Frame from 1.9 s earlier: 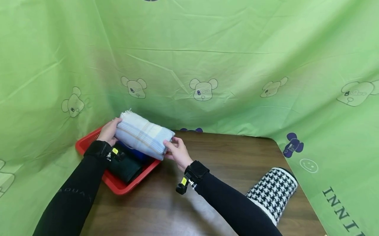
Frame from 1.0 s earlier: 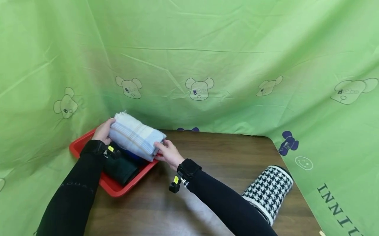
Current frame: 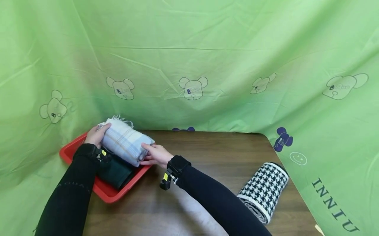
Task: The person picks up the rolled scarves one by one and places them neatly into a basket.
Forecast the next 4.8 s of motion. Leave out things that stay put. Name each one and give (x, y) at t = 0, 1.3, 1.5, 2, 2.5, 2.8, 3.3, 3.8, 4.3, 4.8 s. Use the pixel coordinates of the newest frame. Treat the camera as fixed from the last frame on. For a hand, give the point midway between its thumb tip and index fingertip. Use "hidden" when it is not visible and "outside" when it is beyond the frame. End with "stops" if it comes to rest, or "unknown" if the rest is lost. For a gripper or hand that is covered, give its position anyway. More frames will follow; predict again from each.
left hand: (111, 125) (106, 131) (107, 130) (106, 129) (101, 128) (97, 120) (111, 109) (128, 108) (142, 110) (160, 114)
right hand: (145, 147) (142, 148) (142, 147) (145, 147) (152, 144) (157, 139) (167, 132) (180, 125) (191, 121) (205, 117)

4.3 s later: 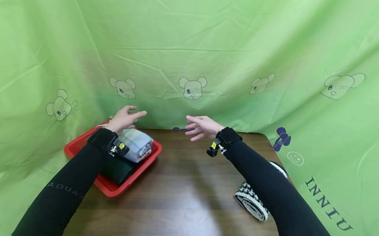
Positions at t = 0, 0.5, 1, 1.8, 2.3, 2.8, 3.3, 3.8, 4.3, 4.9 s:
left hand: (143, 109) (160, 113) (176, 116) (199, 126) (213, 133) (226, 145) (236, 154) (244, 166) (248, 177) (253, 189)
right hand: (190, 119) (204, 116) (218, 118) (242, 123) (254, 125) (265, 129) (271, 133) (275, 141) (279, 148) (279, 156)

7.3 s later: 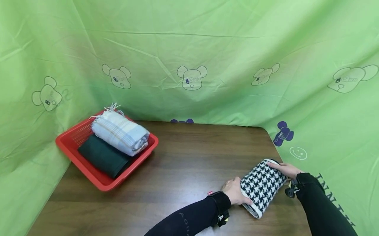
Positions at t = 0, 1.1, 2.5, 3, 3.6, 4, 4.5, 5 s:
black and white houndstooth rolled scarf: (262, 187) (259, 187) (250, 178) (246, 177) (241, 172) (236, 169) (232, 165) (226, 160)
left hand: (252, 196) (251, 192) (240, 180) (235, 178) (228, 174) (223, 168) (215, 162) (207, 155)
right hand: (278, 166) (276, 170) (273, 169) (271, 168) (266, 163) (262, 158) (259, 154) (253, 151)

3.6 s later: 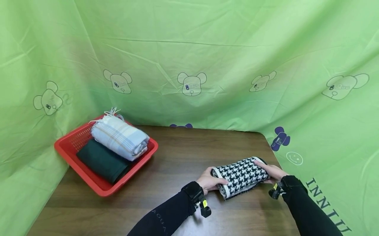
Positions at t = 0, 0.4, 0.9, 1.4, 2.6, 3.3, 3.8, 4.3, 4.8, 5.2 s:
black and white houndstooth rolled scarf: (240, 176) (235, 173) (231, 169) (225, 163) (208, 150) (194, 143) (184, 141) (172, 139) (159, 140) (145, 143)
left hand: (227, 178) (222, 172) (214, 166) (206, 159) (185, 144) (170, 137) (160, 133) (148, 131) (132, 130) (120, 132)
right hand: (264, 167) (260, 162) (257, 158) (252, 155) (236, 145) (225, 140) (216, 140) (205, 139) (192, 142) (180, 147)

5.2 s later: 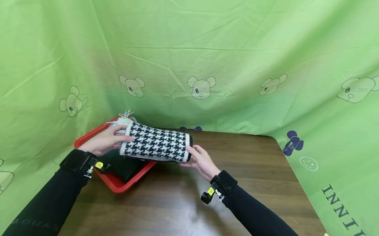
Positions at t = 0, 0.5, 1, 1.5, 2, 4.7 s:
black and white houndstooth rolled scarf: (156, 144) (145, 145) (133, 149) (124, 151) (115, 155) (110, 154)
left hand: (133, 132) (122, 133) (111, 136) (101, 136) (94, 138) unknown
right hand: (189, 148) (179, 152) (169, 157) (159, 161) (149, 165) (126, 161)

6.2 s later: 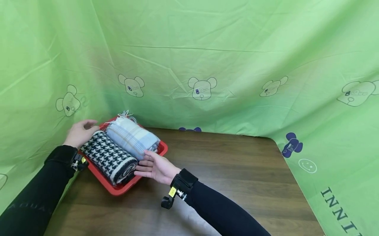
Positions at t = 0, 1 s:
left hand: (99, 124) (122, 133)
right hand: (146, 156) (172, 144)

